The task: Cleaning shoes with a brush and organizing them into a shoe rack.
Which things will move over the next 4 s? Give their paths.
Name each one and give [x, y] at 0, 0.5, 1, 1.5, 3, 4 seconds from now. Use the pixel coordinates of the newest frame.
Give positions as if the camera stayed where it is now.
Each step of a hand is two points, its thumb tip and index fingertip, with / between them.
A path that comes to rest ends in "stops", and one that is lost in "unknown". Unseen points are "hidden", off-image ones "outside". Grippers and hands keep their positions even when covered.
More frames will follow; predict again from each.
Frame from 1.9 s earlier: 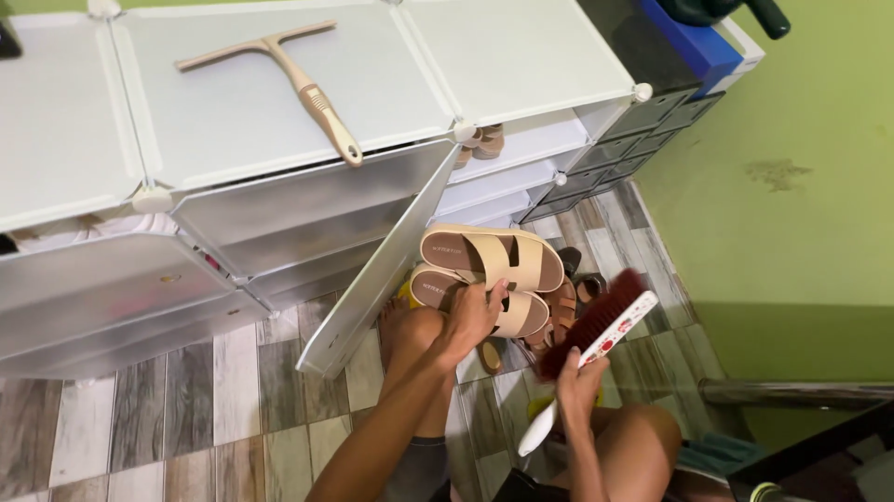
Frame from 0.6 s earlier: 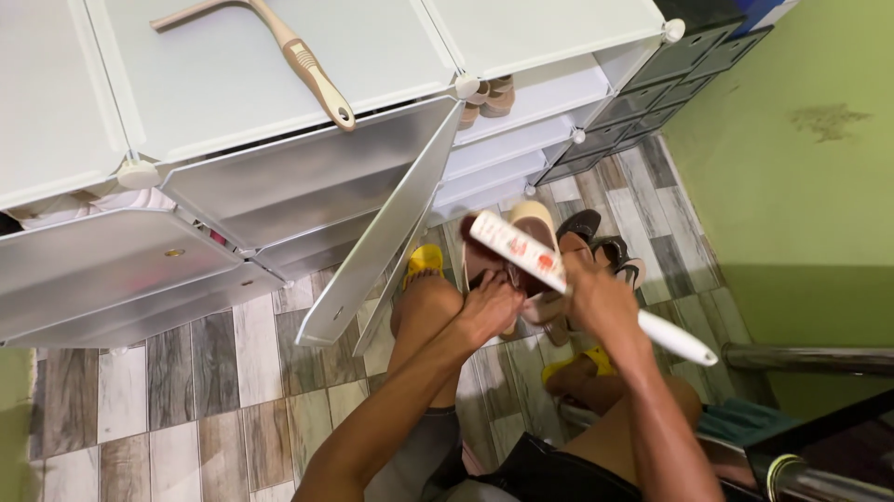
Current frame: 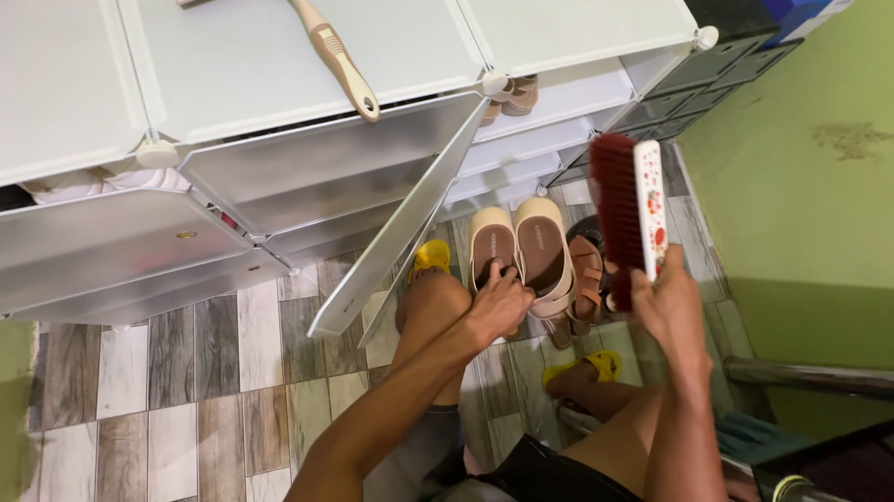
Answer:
white brush with red bristles: [643, 237] [557, 291] [551, 300] [576, 311] [603, 312] [635, 290]
left hand: [523, 306]/[517, 309] [534, 287]/[525, 287] [538, 272]/[527, 286] [531, 263]/[529, 277] [543, 287]/[528, 288] [543, 309]/[523, 303]
right hand: [633, 273]/[653, 264] [557, 319]/[571, 303] [537, 324]/[556, 315] [549, 326]/[567, 327] [572, 330]/[592, 323] [605, 317]/[629, 311]

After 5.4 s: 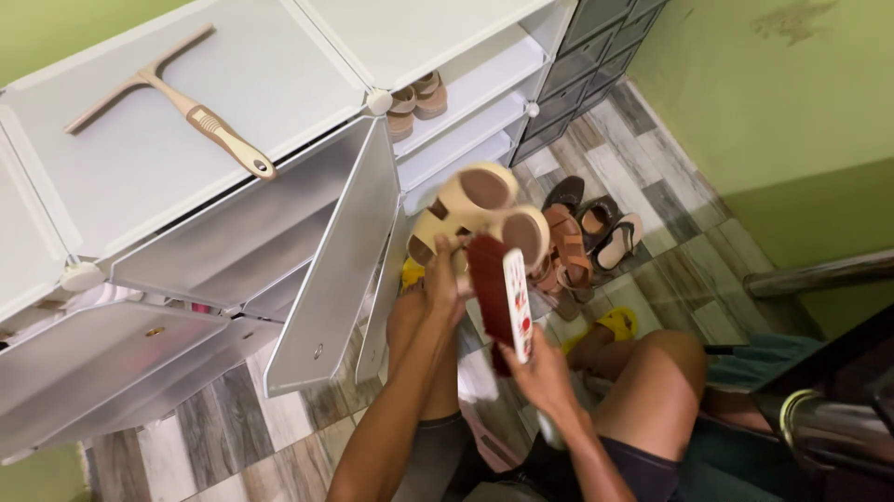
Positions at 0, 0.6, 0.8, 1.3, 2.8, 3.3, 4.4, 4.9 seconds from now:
pair of beige sandals: [472, 223] [471, 227] [486, 231] [472, 227] [490, 245] [479, 241] [453, 230] [458, 227]
white brush with red bristles: [510, 321] [516, 328] [557, 274] [593, 254] [608, 198] [570, 215] [554, 227] [561, 206]
left hand: [440, 236]/[468, 240] [429, 233]/[449, 235] [445, 231]/[467, 236] [478, 243]/[485, 253] [515, 288]/[492, 295] [502, 262]/[486, 267] [456, 236]/[470, 248] [457, 238]/[475, 252]
right hand: [509, 343]/[524, 327] [506, 335]/[522, 322] [535, 298]/[557, 282] [571, 279]/[590, 267] [590, 239]/[607, 226] [554, 250]/[573, 242] [529, 257]/[548, 248] [545, 249]/[566, 237]

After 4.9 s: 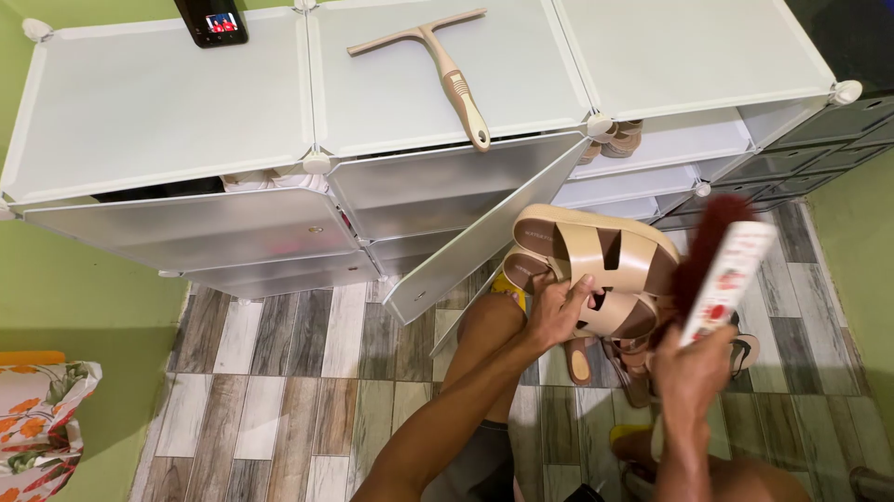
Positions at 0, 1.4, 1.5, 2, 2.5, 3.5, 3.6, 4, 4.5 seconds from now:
pair of beige sandals: [592, 268] [573, 260] [578, 256] [599, 272] [626, 266] [690, 157] [695, 153] [758, 159] [726, 147]
white brush with red bristles: [710, 300] [591, 325] [587, 323] [577, 301] [772, 289] [775, 257] stops
left hand: [588, 277]/[594, 297] [576, 298]/[577, 292] [581, 306]/[577, 296] [581, 325]/[586, 304] [598, 287]/[597, 286] [693, 133]/[695, 113] [694, 139]/[689, 117] [667, 210]/[711, 189] [675, 179]/[710, 185]
right hand: [667, 331]/[697, 331] [591, 354]/[608, 340] [594, 354]/[611, 342] [589, 339]/[612, 316] [733, 307]/[761, 305] [746, 279]/[770, 278] stops

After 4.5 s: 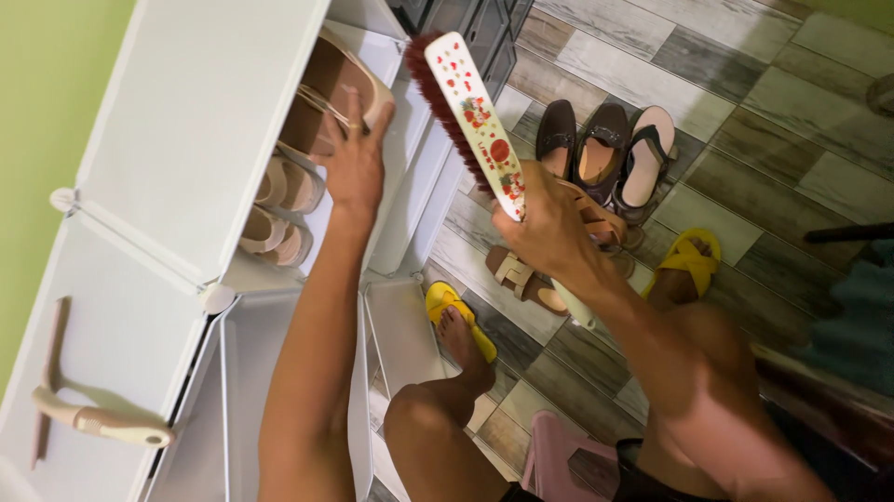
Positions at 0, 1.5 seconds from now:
pair of beige sandals: [330, 106] [319, 127]
white brush with red bristles: [489, 148] [551, 138]
left hand: [367, 147]/[391, 104] [378, 235]/[340, 188]
right hand: [499, 202]/[511, 176] [534, 179]/[559, 150]

